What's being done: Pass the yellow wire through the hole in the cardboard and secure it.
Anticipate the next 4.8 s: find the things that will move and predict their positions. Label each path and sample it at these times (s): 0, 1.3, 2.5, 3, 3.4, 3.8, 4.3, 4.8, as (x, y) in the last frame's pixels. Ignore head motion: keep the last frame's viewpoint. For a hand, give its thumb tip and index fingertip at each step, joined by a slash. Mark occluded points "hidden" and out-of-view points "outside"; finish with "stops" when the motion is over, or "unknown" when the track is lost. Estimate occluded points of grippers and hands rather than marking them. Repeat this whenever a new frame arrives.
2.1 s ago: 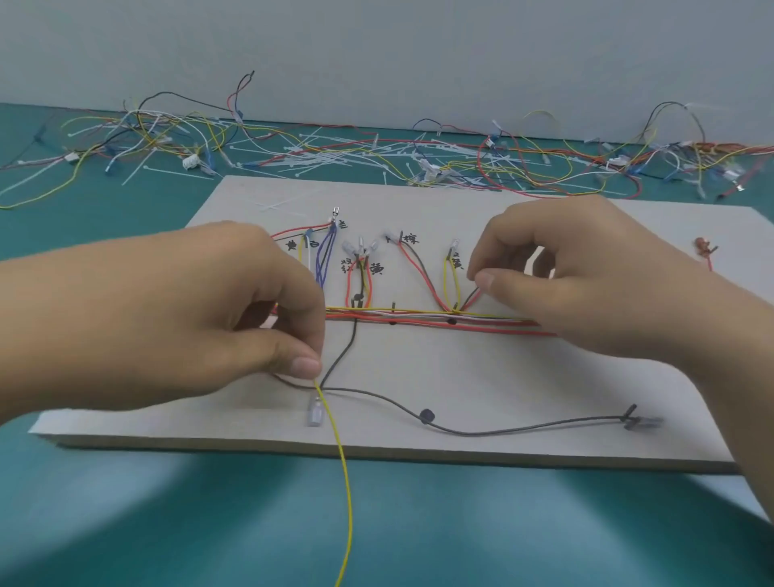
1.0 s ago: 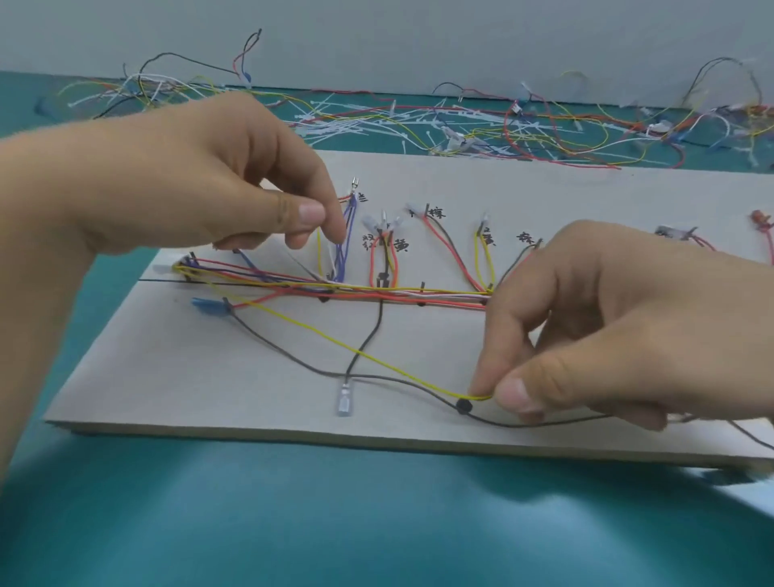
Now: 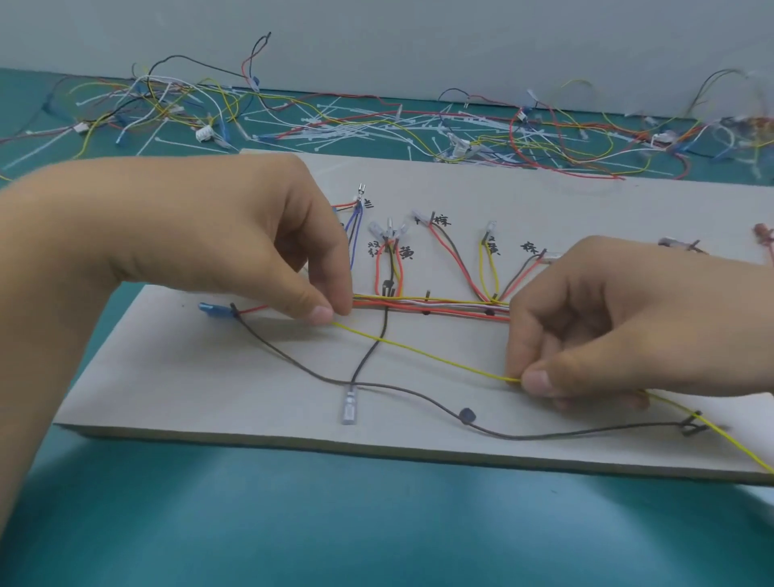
long yellow wire: hidden (445, 381) hidden hidden hidden (420, 527) stops

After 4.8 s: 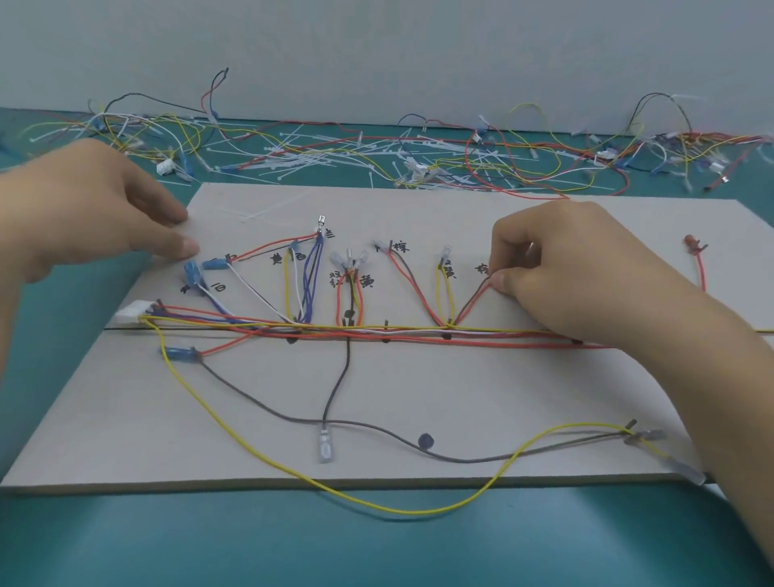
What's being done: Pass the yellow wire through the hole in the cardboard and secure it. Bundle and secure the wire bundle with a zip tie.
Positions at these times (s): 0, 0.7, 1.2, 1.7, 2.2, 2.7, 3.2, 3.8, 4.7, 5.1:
white zip tie: hidden (360, 193) (355, 194) (363, 201) (376, 213) (306, 278) (332, 301) (328, 292) (345, 290) (336, 290)
left hand: (194, 240)/(194, 211) (220, 211)/(211, 193) (208, 212)/(210, 185) (265, 223)/(257, 217) (263, 222)/(259, 228) (309, 223)/(317, 222) (339, 290)/(340, 302) (339, 280)/(342, 296) (356, 302)/(351, 314) (348, 307)/(352, 315)
right hand: (503, 273)/(503, 282) (498, 259)/(506, 272) (360, 184)/(367, 176) (388, 150)/(373, 149) (398, 159)/(398, 161) (325, 220)/(335, 201) (354, 255)/(363, 231) (352, 260)/(356, 240) (352, 258)/(346, 236) (350, 269)/(342, 247)

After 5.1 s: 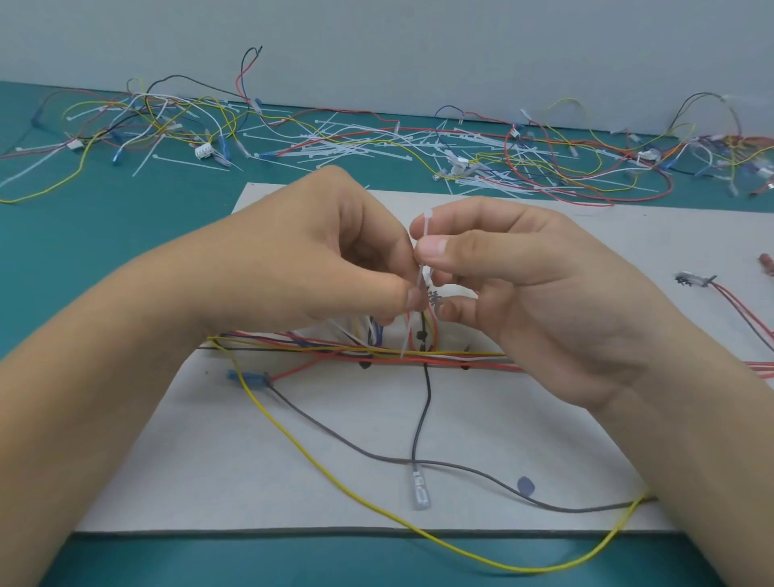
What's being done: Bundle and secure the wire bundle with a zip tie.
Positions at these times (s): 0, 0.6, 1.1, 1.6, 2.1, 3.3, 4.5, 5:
long yellow wire: (438, 542) (438, 542) (438, 542) (438, 542) (438, 542) (431, 509) hidden (418, 389)
white zip tie: (417, 284) (414, 290) (401, 295) (393, 247) (390, 248) (409, 228) (389, 247) (388, 255)
left hand: (415, 301)/(416, 310) (420, 302)/(409, 314) (405, 299)/(395, 309) (370, 256)/(356, 263) (352, 328)/(355, 316) (281, 384)/(286, 330) unknown
right hand: (428, 264)/(418, 241) (417, 258)/(408, 245) (411, 264)/(411, 258) (411, 225)/(398, 224) (404, 230)/(396, 226) (419, 213)/(417, 217) (402, 228)/(395, 231) (402, 234)/(393, 235)

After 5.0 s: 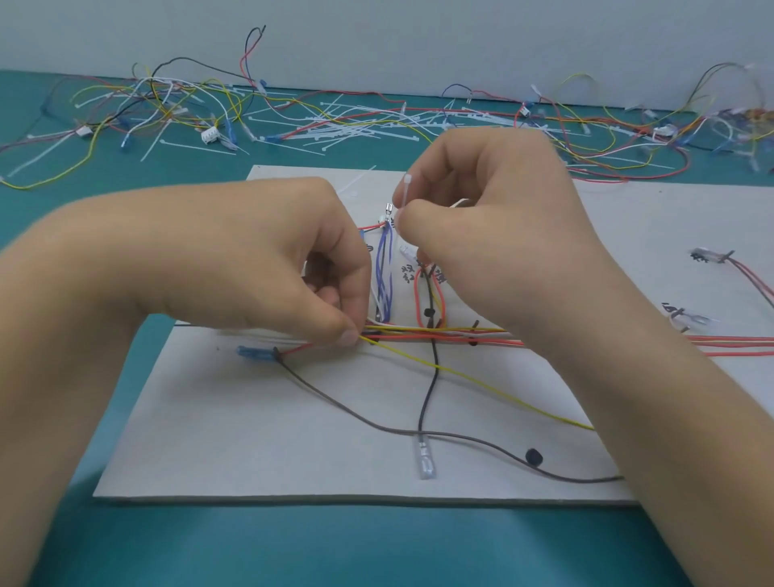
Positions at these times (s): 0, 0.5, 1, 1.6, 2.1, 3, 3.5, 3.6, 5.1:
white zip tie: (395, 230) (394, 223) (394, 221) (404, 222) (410, 215) (380, 260) (387, 255) (386, 258) (383, 262)
left hand: (364, 339)/(378, 331) (371, 357)/(369, 338) (382, 353)/(384, 280) (383, 350)/(392, 315) (386, 344)/(395, 314) (381, 339)/(372, 307) (382, 340)/(379, 308) (384, 340)/(381, 308) (378, 338)/(371, 317)
right hand: (409, 208)/(400, 209) (404, 206)/(397, 206) (406, 199)/(402, 202) (414, 202)/(406, 198) (419, 195)/(415, 195) (392, 236)/(381, 232) (400, 228)/(394, 224) (398, 232)/(392, 229) (391, 240)/(388, 236)

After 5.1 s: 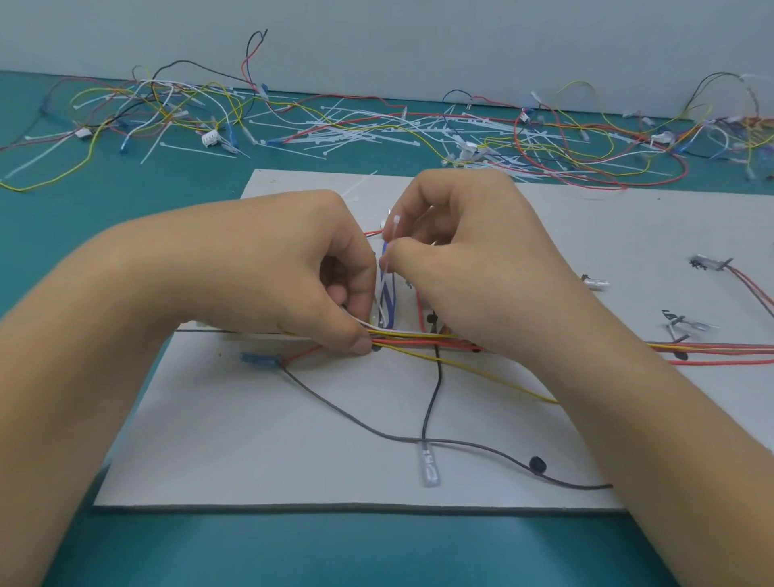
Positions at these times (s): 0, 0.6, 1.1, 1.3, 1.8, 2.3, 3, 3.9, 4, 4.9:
white zip tie: (386, 269) (384, 267) (386, 265) (383, 270) (383, 273) (387, 265) (382, 283) (382, 303) (382, 300) (378, 309)
left hand: (382, 346)/(374, 324) (383, 345)/(377, 318) (382, 345)/(374, 319) (383, 346)/(374, 319) (384, 347)/(376, 319) (385, 345)/(374, 317) (389, 348)/(377, 315) (390, 349)/(376, 313) (387, 350)/(374, 312) (363, 347)/(367, 345)
right hand: (394, 247)/(392, 243) (394, 247)/(386, 240) (400, 246)/(387, 240) (403, 252)/(386, 245) (384, 243)/(387, 252) (394, 230)/(404, 237) (377, 274)/(392, 268) (384, 287)/(390, 277) (390, 284)/(390, 275) (380, 296)/(375, 288)

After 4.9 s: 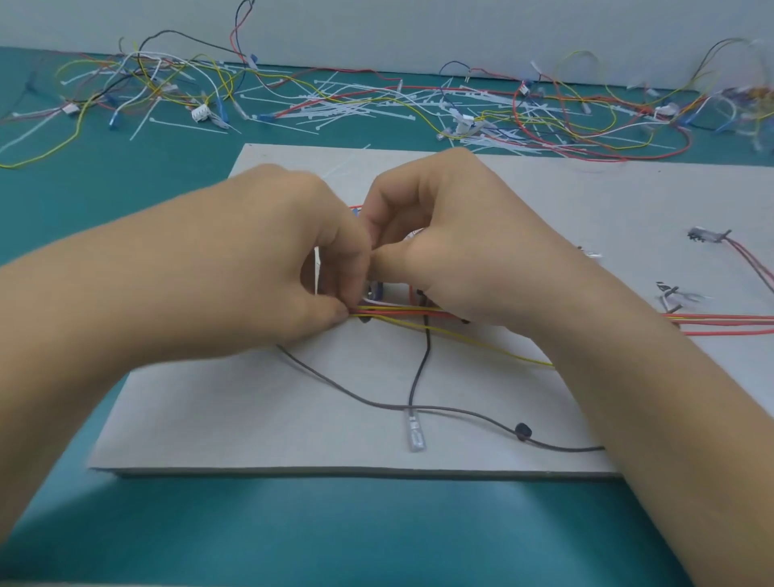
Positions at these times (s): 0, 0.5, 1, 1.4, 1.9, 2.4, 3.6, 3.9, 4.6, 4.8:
white zip tie: (366, 281) (359, 295) (357, 294) (357, 296) (343, 310) (352, 302) (359, 288) (366, 287) (356, 302) (358, 300)
left hand: (350, 317)/(354, 314) (389, 359)/(363, 341) (352, 348)/(344, 367) (351, 300)/(334, 310) (294, 271)/(312, 276) (361, 226)/(349, 250) (347, 283)/(361, 276) (356, 276)/(359, 282) (355, 284)/(348, 293) (350, 291)/(346, 295)
right hand: (369, 267)/(363, 259) (369, 273)/(361, 266) (366, 272)/(360, 262) (373, 268)/(364, 266) (368, 269)/(368, 271) (360, 284)/(368, 277) (364, 275)/(366, 274) (373, 270)/(377, 274) stops

